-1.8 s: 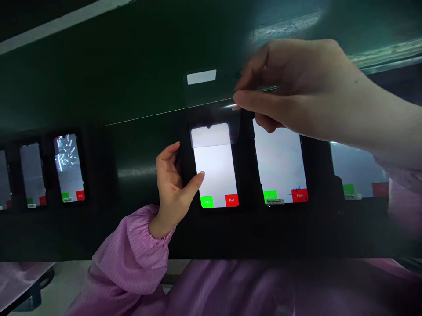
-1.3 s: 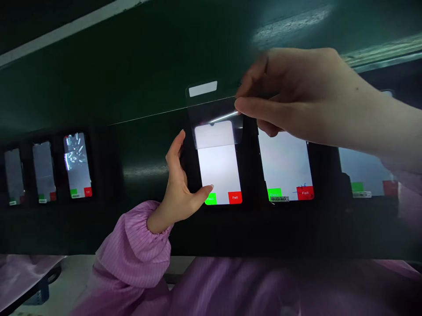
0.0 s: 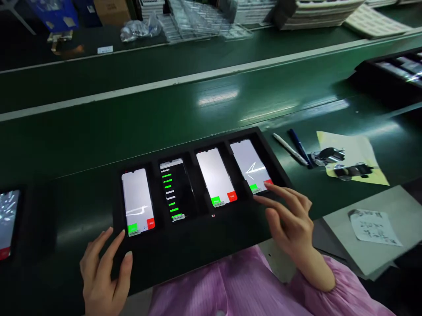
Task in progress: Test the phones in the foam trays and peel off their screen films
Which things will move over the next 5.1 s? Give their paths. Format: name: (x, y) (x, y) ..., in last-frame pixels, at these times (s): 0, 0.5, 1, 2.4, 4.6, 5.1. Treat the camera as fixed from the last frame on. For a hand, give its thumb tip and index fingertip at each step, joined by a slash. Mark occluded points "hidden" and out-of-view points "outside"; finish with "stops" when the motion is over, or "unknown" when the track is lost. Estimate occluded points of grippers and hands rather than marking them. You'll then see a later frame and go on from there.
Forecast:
left hand: (129, 250)/(123, 232) (151, 224)/(151, 210) (150, 215)/(146, 200) (121, 239)/(122, 235) (116, 225)/(122, 224) (119, 210)/(107, 197)
right hand: (262, 204)/(248, 197) (269, 171)/(266, 159) (252, 165)/(244, 159) (278, 179)/(268, 182) unknown

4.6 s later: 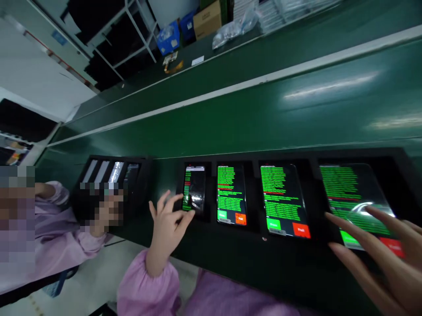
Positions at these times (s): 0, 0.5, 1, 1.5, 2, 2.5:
left hand: (186, 204)/(189, 205) (189, 194)/(183, 181) (190, 194)/(180, 179) (206, 217)/(205, 205) (206, 189)/(214, 181) (240, 188)/(228, 167)

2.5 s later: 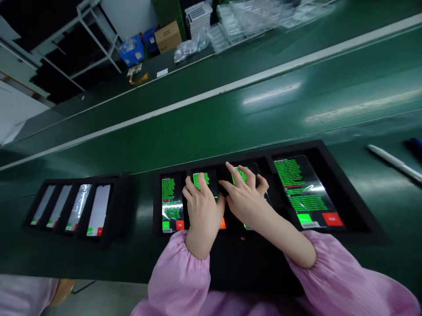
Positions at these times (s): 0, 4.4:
left hand: (216, 193)/(202, 175) (187, 230)/(194, 227)

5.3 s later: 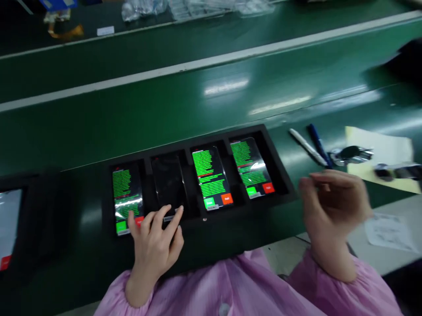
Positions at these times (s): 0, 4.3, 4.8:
left hand: (175, 224)/(181, 209) (116, 219)/(119, 204) (112, 228)/(115, 211)

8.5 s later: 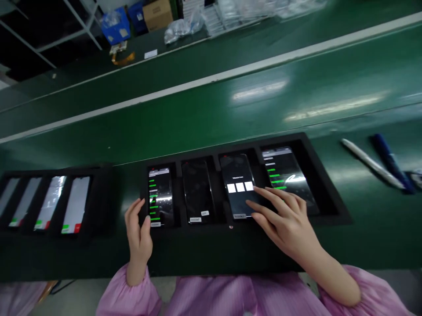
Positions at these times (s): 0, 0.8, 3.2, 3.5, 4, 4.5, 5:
black smartphone: (239, 185) (239, 185) (263, 186) (260, 184) (254, 182) (248, 183) (243, 184)
right hand: (255, 209)/(249, 203) (241, 155)/(241, 157) (275, 211)/(266, 143) (266, 206)/(263, 145) (260, 197)/(262, 149) unknown

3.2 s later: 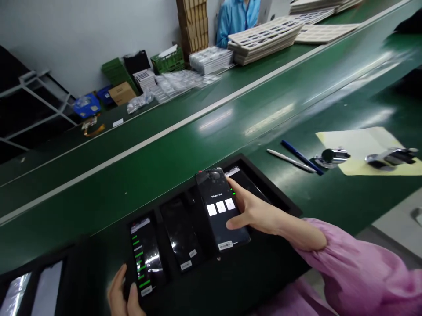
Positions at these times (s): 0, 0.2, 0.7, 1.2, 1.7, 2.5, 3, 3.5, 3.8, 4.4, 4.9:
black smartphone: (222, 209) (221, 207) (218, 207) (216, 209) stops
left hand: (134, 282)/(122, 267) (132, 280)/(124, 266) (133, 282)/(125, 267) (133, 283)/(126, 268) (138, 287)/(125, 272) (141, 309)/(137, 289) (141, 302)/(136, 282) (141, 266)/(136, 249) (130, 262)/(120, 245) (131, 266)/(121, 248) (132, 267)/(122, 248)
right hand: (230, 229)/(214, 173) (227, 227)/(213, 175) (222, 220)/(215, 177) unknown

